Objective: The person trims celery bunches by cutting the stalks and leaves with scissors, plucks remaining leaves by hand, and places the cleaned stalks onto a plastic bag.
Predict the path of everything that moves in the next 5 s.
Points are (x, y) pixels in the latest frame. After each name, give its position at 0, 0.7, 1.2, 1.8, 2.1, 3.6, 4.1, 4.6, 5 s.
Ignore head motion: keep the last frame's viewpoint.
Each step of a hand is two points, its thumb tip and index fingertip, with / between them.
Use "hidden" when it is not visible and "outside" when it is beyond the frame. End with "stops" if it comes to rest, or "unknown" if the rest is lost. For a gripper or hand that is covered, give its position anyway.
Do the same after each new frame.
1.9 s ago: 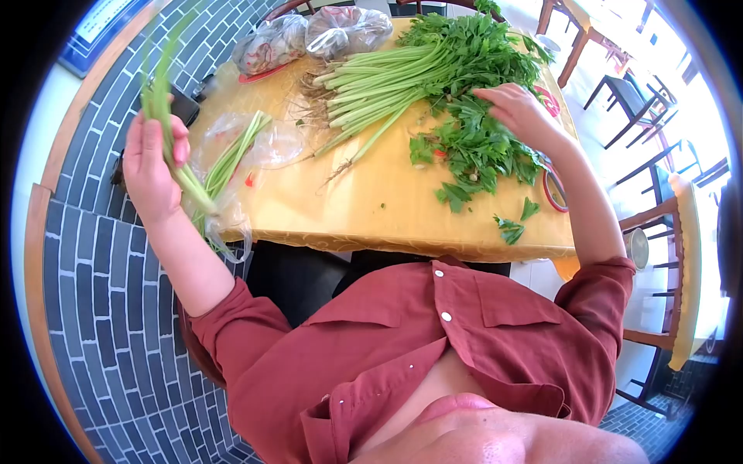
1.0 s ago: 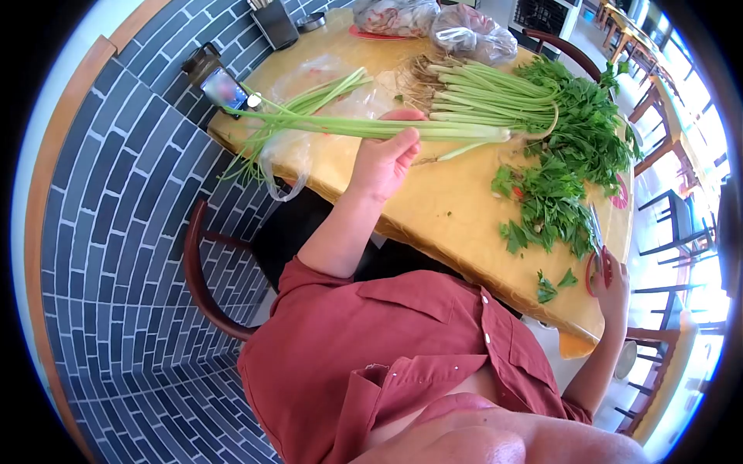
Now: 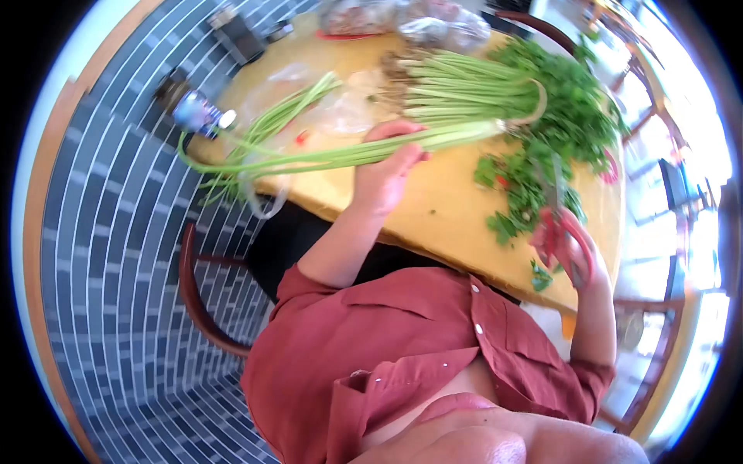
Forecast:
red-handled scissors: (561, 220) (554, 217) (559, 220) (563, 223) (562, 222) (572, 222) (569, 222) (579, 222) (593, 247)
thick leafless celery stalk: (366, 152) (397, 166) (401, 169) (400, 164) (406, 162) (268, 127) stops
left hand: (412, 145)/(411, 129) (455, 166)/(454, 153) (464, 171)/(467, 160) (465, 164)/(464, 156) (467, 162)/(466, 155) (308, 96)/(304, 93) (290, 93)/(288, 96) (288, 92)/(303, 98) (344, 69)/(351, 73)
right hand: (570, 234)/(543, 212) (541, 212)/(521, 206) (543, 215)/(526, 214) (551, 217)/(533, 219) (562, 215)/(536, 215) (577, 220)/(558, 219) (572, 219)/(556, 216) (581, 223)/(562, 215) (580, 261)/(583, 242)

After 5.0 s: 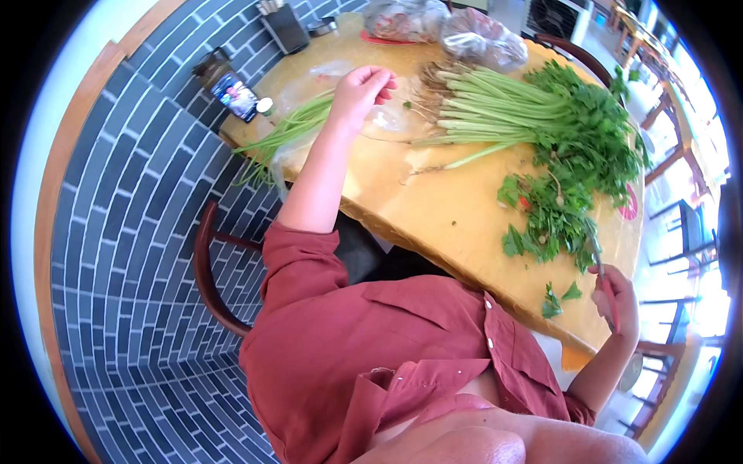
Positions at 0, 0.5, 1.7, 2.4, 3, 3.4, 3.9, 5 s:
red-handled scissors: (604, 278) (566, 254) (583, 256) stops
slender long-rooted celery stalk: hidden hidden (504, 128) (571, 117) (534, 105) (529, 109) (530, 93) (521, 116)
left hand: (385, 72)/(391, 77) (473, 149)/(484, 132) (495, 101)/(503, 87) (566, 114)/(575, 106) (559, 125)/(573, 118) (555, 131)/(568, 126) (548, 109)/(558, 100) (554, 130)/(563, 125)
right hand: (590, 291)/(595, 272) (569, 269)/(568, 247) (596, 273)/(599, 249) (607, 139)/(616, 121) (600, 151)/(606, 146) (596, 154)/(599, 151) (599, 174)/(597, 156) (585, 166)/(590, 151)

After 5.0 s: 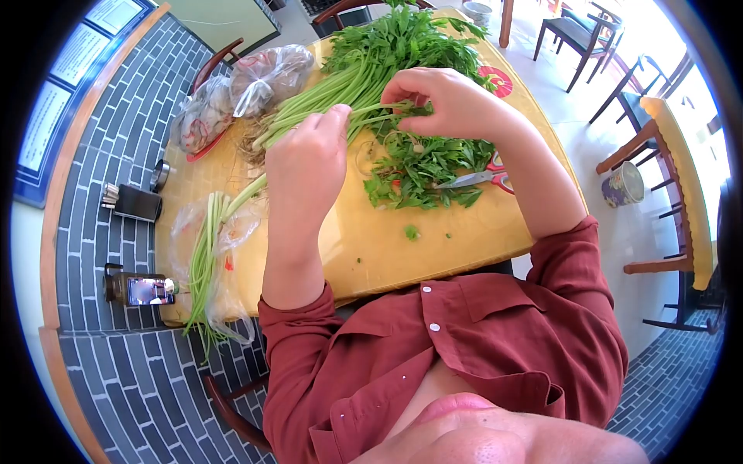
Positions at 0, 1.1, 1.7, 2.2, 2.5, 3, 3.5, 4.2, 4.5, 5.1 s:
slender long-rooted celery stalk: (304, 148) (303, 149) (295, 140) (289, 141) (288, 141) (297, 147) (304, 147) (300, 144) (299, 143) (274, 139)
left hand: (343, 125)/(346, 112) (328, 139)/(327, 133) (319, 121)/(318, 113) (313, 119)/(309, 115) (312, 118)/(308, 117) (326, 124)/(321, 118) (344, 131)/(335, 126) (333, 129)/(327, 121) (332, 129)/(327, 119) (304, 116)/(297, 110)
right hand: (403, 119)/(395, 101) (402, 100)/(400, 91) (405, 92)/(404, 90) (420, 104)/(409, 95) (395, 116)/(382, 89) (389, 120)/(385, 111) (401, 121)/(400, 116) (391, 118)/(391, 109) (393, 112)/(387, 105) (420, 103)/(409, 87)

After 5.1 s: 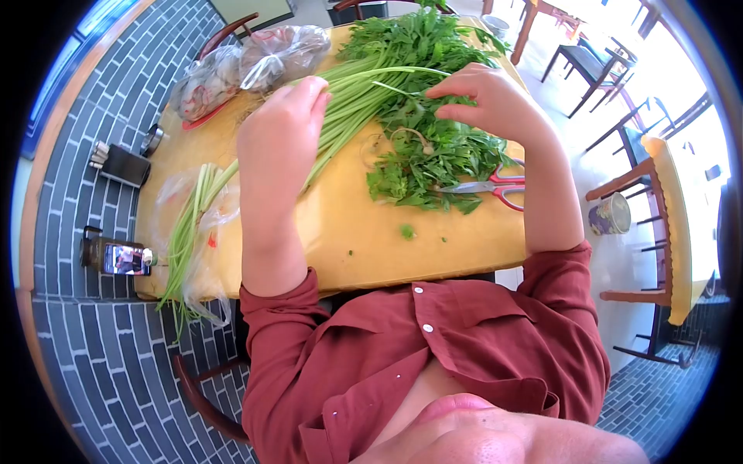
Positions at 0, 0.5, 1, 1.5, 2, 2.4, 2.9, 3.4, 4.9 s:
slender long-rooted celery stalk: (290, 114) (285, 124) (280, 118) (281, 92) (289, 92) (281, 105) (242, 136) (286, 114) (206, 135)
left hand: (328, 95)/(321, 87) (315, 105)/(306, 108) (301, 101)/(292, 102) (292, 93)/(287, 83) (299, 100)/(295, 87) (291, 112)/(291, 97) (282, 124)/(277, 114) (301, 117)/(295, 108) (239, 104)/(231, 96)
right hand: (444, 104)/(435, 87) (424, 95)/(421, 89) (450, 83)/(441, 79) (458, 64)/(461, 48) (461, 74)/(437, 76) (471, 128)/(452, 127) (455, 97)/(453, 95) (469, 53)/(463, 55) (514, 34)/(501, 29)

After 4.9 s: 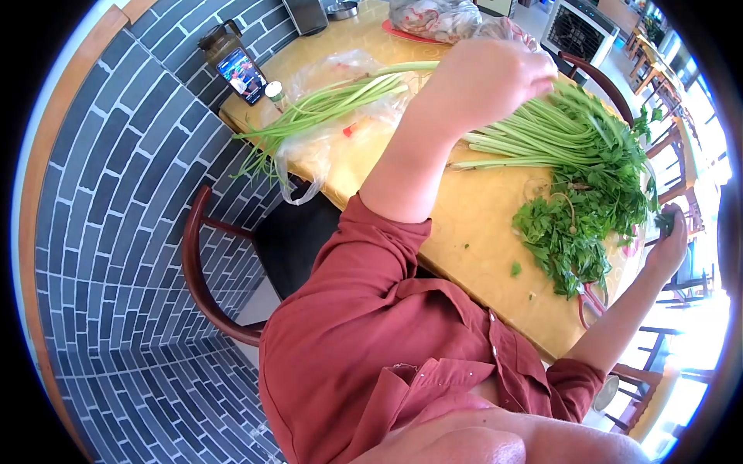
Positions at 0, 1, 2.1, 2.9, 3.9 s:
red-handled scissors: (587, 295) hidden (593, 297) (575, 270) (576, 300)
slender long-rooted celery stalk: (499, 70) (551, 107) (477, 150) (496, 201) (361, 101)
left hand: (549, 86)/(547, 74) (583, 150)/(589, 135) (525, 172)/(526, 161) (553, 223)/(556, 215) (405, 83)/(402, 80)
right hand: (677, 214)/(672, 202) (570, 221)/(573, 201) (599, 317)/(610, 284) (580, 270)/(563, 263) (573, 314)/(571, 297)

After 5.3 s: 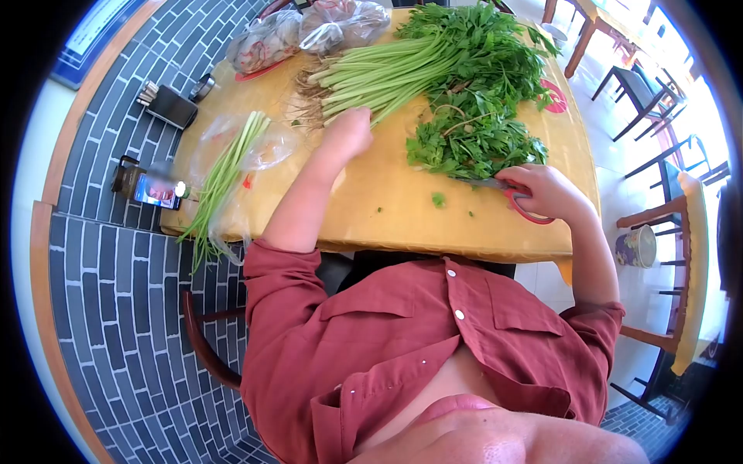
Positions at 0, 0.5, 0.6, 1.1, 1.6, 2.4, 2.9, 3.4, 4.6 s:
red-handled scissors: (502, 186) (505, 184) (507, 184) (509, 184) (515, 183) (478, 124) (531, 117) (466, 169) (571, 153)
leafy celery stalk: (389, 108) (374, 87) (364, 54) outside (406, 52) (424, 77) (394, 62) (391, 74) (353, 50)
left hand: (363, 131)/(365, 118) (363, 89)/(361, 89) (353, 59)/(351, 62) outside (395, 43)/(407, 45) (419, 71)/(431, 62) (385, 53)/(393, 51) (387, 65)/(397, 66) (361, 87)/(375, 80)
right hand: (516, 200)/(504, 178) (517, 197)/(505, 176) (517, 199)/(506, 175) (522, 196)/(510, 176) (526, 198)/(516, 176) (466, 136)/(470, 112) (511, 128)/(513, 105) (461, 162)/(444, 169) (568, 167)/(575, 151)

